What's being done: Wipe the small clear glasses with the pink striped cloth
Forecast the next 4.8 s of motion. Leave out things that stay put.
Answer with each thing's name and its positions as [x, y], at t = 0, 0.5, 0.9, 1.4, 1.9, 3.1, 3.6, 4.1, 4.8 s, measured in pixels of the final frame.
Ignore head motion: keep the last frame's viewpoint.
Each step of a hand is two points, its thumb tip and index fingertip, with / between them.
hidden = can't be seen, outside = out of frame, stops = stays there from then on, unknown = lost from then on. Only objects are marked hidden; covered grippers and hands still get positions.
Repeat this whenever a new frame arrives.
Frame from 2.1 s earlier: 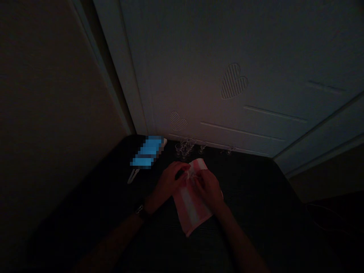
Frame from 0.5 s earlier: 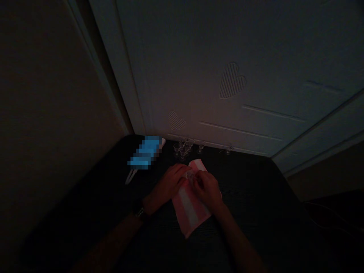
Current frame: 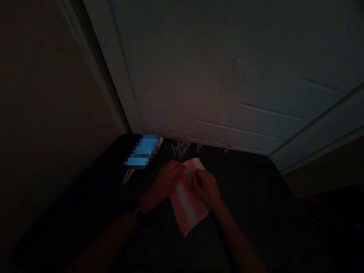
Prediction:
left hand: [182, 173]/[188, 171] [179, 172]/[183, 169] [184, 177]/[190, 172] [187, 179]/[191, 173] [187, 178]/[187, 170] [188, 178]/[191, 170] [189, 178]/[189, 174] [184, 175]/[187, 169] [186, 175]/[187, 168]
right hand: [195, 179]/[194, 179] [195, 178]/[194, 179] [194, 179]/[193, 180] [193, 180]/[191, 179] [193, 179]/[191, 172] [193, 179]/[193, 165] [193, 179]/[192, 170] [192, 180]/[191, 174] [191, 181]/[191, 176]

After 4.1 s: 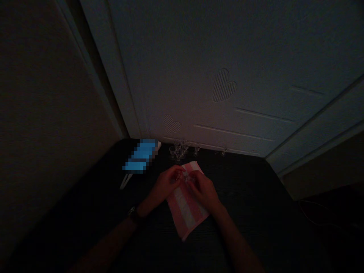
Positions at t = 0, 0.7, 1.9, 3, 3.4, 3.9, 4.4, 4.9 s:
left hand: [183, 177]/[185, 171] [184, 177]/[185, 170] [184, 183]/[186, 180] [183, 180]/[186, 176] [184, 178]/[186, 169] [177, 175]/[182, 174] [174, 174]/[179, 168] [177, 172]/[181, 167]

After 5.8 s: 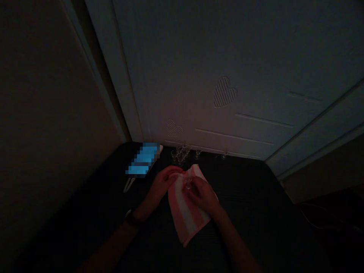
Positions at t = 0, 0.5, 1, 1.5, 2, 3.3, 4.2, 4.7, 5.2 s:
small clear glass: [189, 185] [194, 177] [189, 181] [189, 181] [190, 178] [190, 184] [195, 179] [198, 179] [195, 180]
left hand: [179, 176]/[182, 172] [181, 181]/[186, 178] [186, 187]/[190, 180] [183, 185]/[189, 178] [183, 186]/[187, 173] [183, 187]/[188, 176] [183, 187]/[188, 173] stops
right hand: [189, 191]/[188, 187] [195, 185]/[195, 173] [195, 185]/[192, 180] [195, 184]/[194, 182] [194, 186]/[191, 180] [194, 186]/[190, 182] [197, 183]/[196, 185] [198, 181]/[197, 182] [196, 182]/[195, 184]

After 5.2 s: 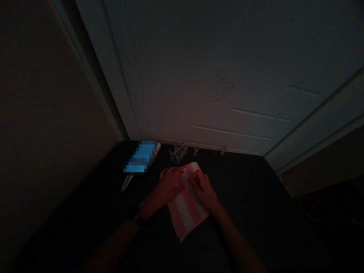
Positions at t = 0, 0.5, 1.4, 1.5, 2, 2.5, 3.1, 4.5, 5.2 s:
small clear glass: [193, 177] [197, 175] [188, 178] [188, 179] [187, 178] [186, 176] [186, 179] stops
left hand: [183, 185]/[185, 170] [183, 185]/[185, 168] [183, 184]/[188, 172] [183, 184]/[189, 175] [182, 180]/[186, 176] [183, 179]/[183, 168] [182, 182]/[187, 177] [181, 179]/[183, 170] [186, 185]/[188, 179]
right hand: [194, 179]/[193, 180] [196, 176]/[195, 179] [192, 181]/[188, 176] [191, 182]/[187, 176] [191, 181]/[189, 179] [189, 185]/[186, 181] [187, 186]/[184, 173] [190, 182]/[190, 178] [190, 182]/[190, 170]

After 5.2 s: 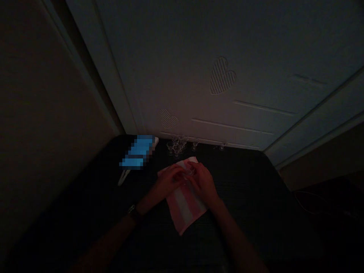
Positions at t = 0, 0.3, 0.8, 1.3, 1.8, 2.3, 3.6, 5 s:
pink striped cloth: [185, 195] [185, 195] [185, 195] [184, 195] [185, 196] [185, 197] [186, 196] [191, 188]
small clear glass: [187, 175] [188, 174] [186, 172] [188, 172] [198, 170] [192, 169] [192, 171] [200, 170]
left hand: [184, 180]/[187, 173] [184, 181]/[189, 175] [180, 176]/[184, 166] [179, 175]/[183, 165] [174, 172]/[179, 166] [176, 172]/[181, 171] [178, 176]/[181, 169] [171, 175]/[171, 177]
right hand: [189, 177]/[189, 165] [192, 173]/[189, 168] [193, 175]/[188, 169] [193, 175]/[192, 174] [199, 173]/[197, 171] [194, 174]/[190, 169] [194, 175]/[188, 170] [202, 169]/[198, 165]

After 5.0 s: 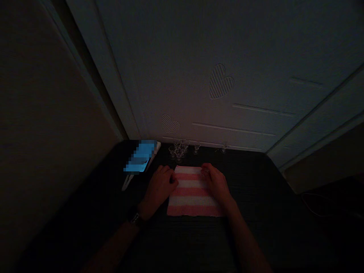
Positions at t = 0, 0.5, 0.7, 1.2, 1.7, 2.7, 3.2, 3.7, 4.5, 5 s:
small clear glass: [204, 172] [195, 177] [204, 173] [211, 171] [191, 178] [205, 171] [199, 177] [189, 180] stops
left hand: [174, 178]/[175, 180] [180, 179]/[182, 180] [180, 179]/[181, 179] [179, 179]/[179, 180] [185, 186]/[189, 181] stops
right hand: [205, 172]/[201, 167] [197, 178]/[193, 177] [205, 172]/[202, 170] [211, 170]/[209, 167] [195, 178]/[192, 176] [206, 170]/[203, 167] [204, 172]/[201, 174] [193, 182]/[193, 180] [194, 180]/[195, 173] [193, 182]/[192, 179]

